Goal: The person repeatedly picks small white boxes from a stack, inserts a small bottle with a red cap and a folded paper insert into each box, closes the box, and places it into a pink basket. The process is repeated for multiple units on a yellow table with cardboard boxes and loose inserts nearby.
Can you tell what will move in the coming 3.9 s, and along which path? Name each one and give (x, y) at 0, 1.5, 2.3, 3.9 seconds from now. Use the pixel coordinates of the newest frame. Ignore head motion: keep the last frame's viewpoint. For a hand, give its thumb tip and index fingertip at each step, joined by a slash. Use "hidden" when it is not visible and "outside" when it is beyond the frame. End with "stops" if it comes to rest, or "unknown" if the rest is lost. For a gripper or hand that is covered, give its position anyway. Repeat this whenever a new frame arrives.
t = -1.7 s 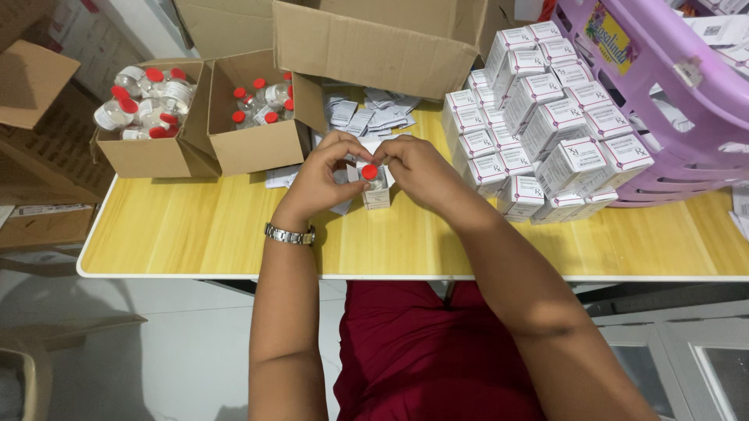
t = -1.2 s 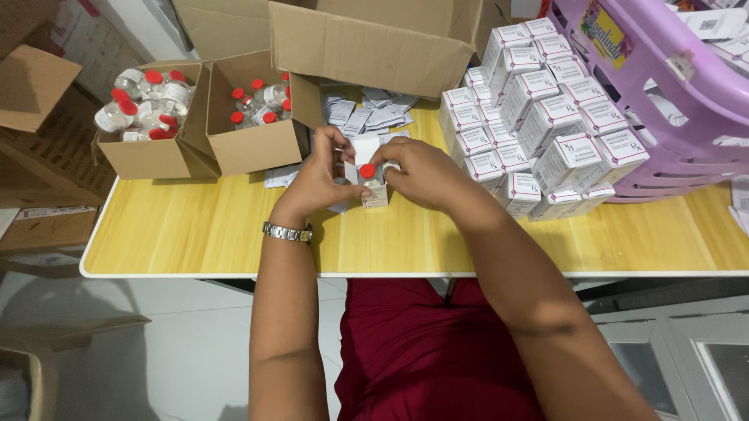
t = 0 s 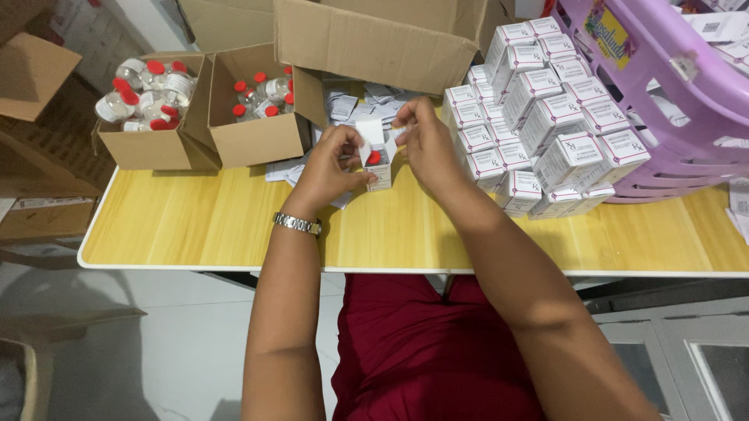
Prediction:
white medicine box: (377, 171) (377, 175) (442, 204) (501, 199)
left hand: (374, 179)/(358, 149) (375, 179)/(364, 158) (444, 223)/(438, 188) outside
right hand: (400, 133)/(396, 117) (380, 180)/(377, 166) (476, 208)/(479, 199) outside

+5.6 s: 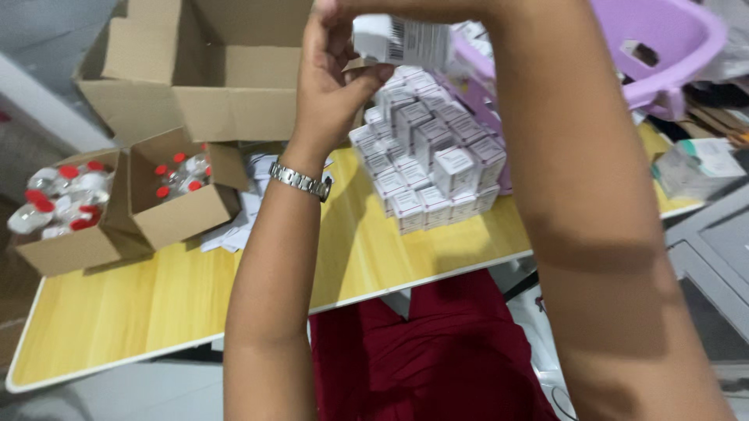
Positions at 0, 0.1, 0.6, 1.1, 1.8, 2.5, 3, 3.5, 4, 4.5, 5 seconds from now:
white medicine box: (404, 42) (359, 57) (285, 153) (269, 156) (279, 146) (278, 188) (274, 174) (276, 194) (276, 187) (285, 206) (286, 208)
left hand: (383, 72)/(342, 3) (358, 80)/(316, 26) (267, 149)/(253, 138) (263, 162)/(239, 143) (274, 151)/(250, 134) (279, 209)/(240, 188) (265, 185)/(246, 163) (263, 208)/(247, 179) (279, 207)/(261, 191) (290, 207)/(268, 180) (293, 208)/(270, 184)

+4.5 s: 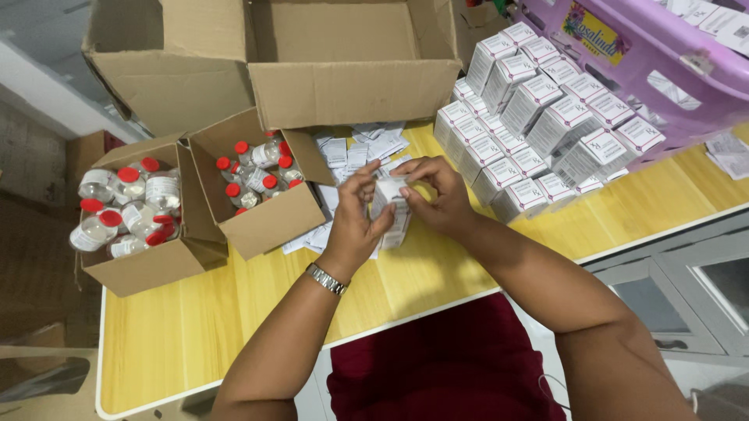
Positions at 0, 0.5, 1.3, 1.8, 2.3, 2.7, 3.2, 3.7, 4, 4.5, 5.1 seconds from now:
white medicine box: (392, 207) (392, 209) (385, 190) (402, 200) (392, 202) (387, 197) (379, 197) (378, 198) (389, 205) (392, 211) (394, 210)
folded paper insert: hidden hidden hidden (393, 169) (393, 169) (393, 169) (407, 162) (421, 154) (425, 153) (382, 187) (387, 202)
left hand: (393, 207)/(370, 178) (395, 208)/(372, 182) (354, 187)/(346, 180) (400, 219)/(376, 176) (406, 220)/(397, 181) (381, 202)/(359, 155) (363, 191)/(367, 165) (394, 217)/(379, 176) (404, 223)/(380, 191) (409, 233)/(385, 193) (407, 230)/(375, 200)
right hand: (404, 192)/(407, 179) (402, 194)/(401, 189) (400, 219)/(411, 153) (410, 192)/(416, 180) (413, 203)/(406, 195) (414, 171)/(413, 137) (410, 202)/(414, 191) (433, 147)/(422, 130) (437, 144)/(424, 137) (390, 188)/(395, 173) (400, 199)/(396, 193)

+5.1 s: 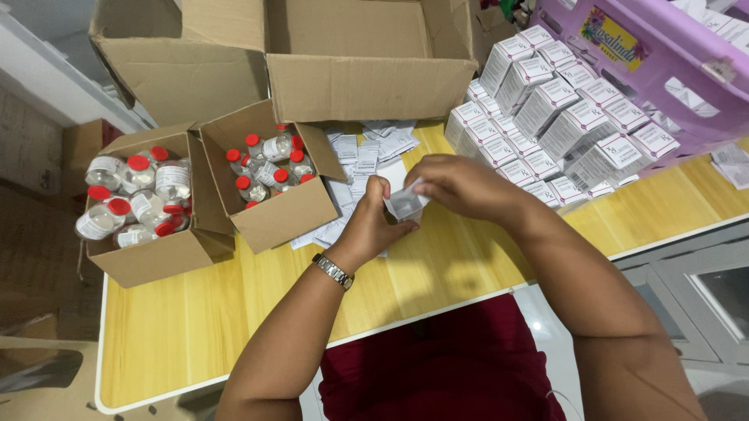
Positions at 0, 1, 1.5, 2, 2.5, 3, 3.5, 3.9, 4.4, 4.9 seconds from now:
small red-capped bottle: (173, 182) (173, 182) (173, 178) (173, 173) (371, 185) (372, 189) (376, 191) (385, 170) (397, 175) (420, 176)
left hand: (416, 226)/(386, 194) (413, 225)/(389, 186) (176, 194)/(176, 155) (183, 187)/(175, 148) (364, 169)/(373, 156) (390, 206)/(384, 175) (390, 208)/(386, 172) (397, 190)/(382, 147) (413, 201)/(383, 151) (417, 215)/(394, 175)
right hand: (415, 193)/(411, 187) (398, 195)/(400, 181) (396, 195)/(398, 183) (398, 193)/(398, 183) (404, 195)/(390, 192) (411, 199)/(394, 188) (396, 189)/(402, 183) (408, 191)/(405, 182) (395, 196)/(406, 155) (426, 176)/(423, 158)

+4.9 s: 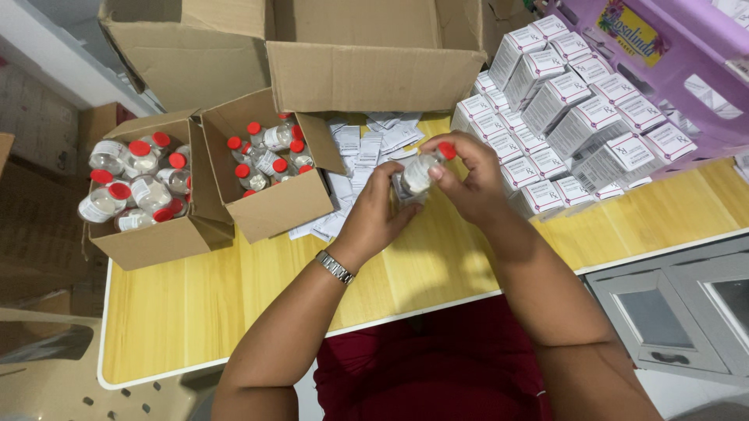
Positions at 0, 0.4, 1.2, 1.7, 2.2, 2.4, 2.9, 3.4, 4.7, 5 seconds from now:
white medicine box: (406, 193) (404, 192) (408, 197) (405, 183) (402, 181) (402, 180) (401, 181) (402, 177) (465, 115) (464, 115)
small red-capped bottle: (424, 170) (419, 177) (411, 186) hidden hidden hidden hidden hidden hidden hidden
left hand: (421, 210)/(397, 167) (415, 209)/(388, 178) (417, 208)/(394, 175) (409, 200)/(395, 176) (404, 195)/(389, 177) (405, 192)/(384, 171) (405, 192)/(384, 164) (406, 194)/(398, 175) (484, 151)/(478, 109) (543, 140)/(537, 111)
right hand: (429, 169)/(427, 151) (421, 187)/(414, 163) (417, 197)/(405, 177) (418, 187)/(413, 181) (410, 175)/(404, 140) (415, 184)/(399, 176) (404, 184)/(405, 178) (403, 200)/(409, 188) (446, 188)/(457, 178) (678, 5)/outside

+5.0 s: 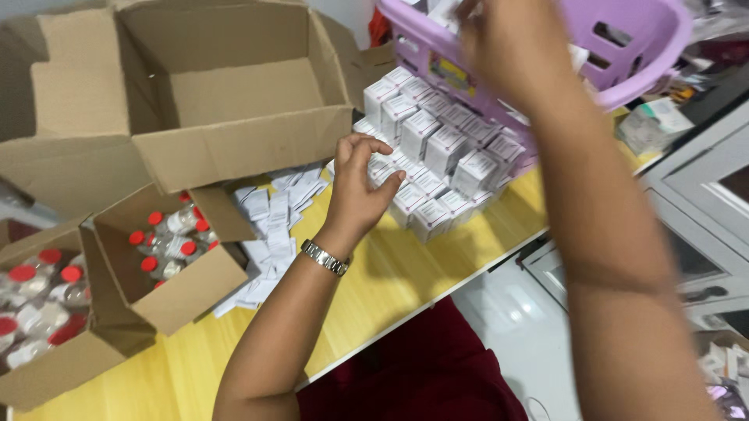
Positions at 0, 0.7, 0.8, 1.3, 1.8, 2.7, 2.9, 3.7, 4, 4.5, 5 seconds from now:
white medicine box: hidden hidden hidden hidden (556, 87) (300, 195) (292, 212) (272, 218) (273, 220) (273, 221) (303, 229)
left hand: (401, 175)/(386, 153) (511, 27)/(516, 12) (499, 28)/(508, 17) (501, 34)/(516, 31) (507, 27)/outside (306, 217)/(270, 183) (298, 235)/(270, 207) (287, 242)/(271, 242) (287, 245)/(271, 241) (290, 244)/(275, 241) (306, 250)/(308, 233)
right hand: (446, 60)/(431, 21) (541, 111)/(516, 80) (536, 116)/(517, 89) (526, 116)/(530, 102) (532, 87)/(571, 75) (315, 210)/(300, 186) (302, 232)/(290, 194) (300, 235)/(289, 223) (298, 234)/(296, 217) (301, 233)/(300, 226) (314, 224)/(315, 215)

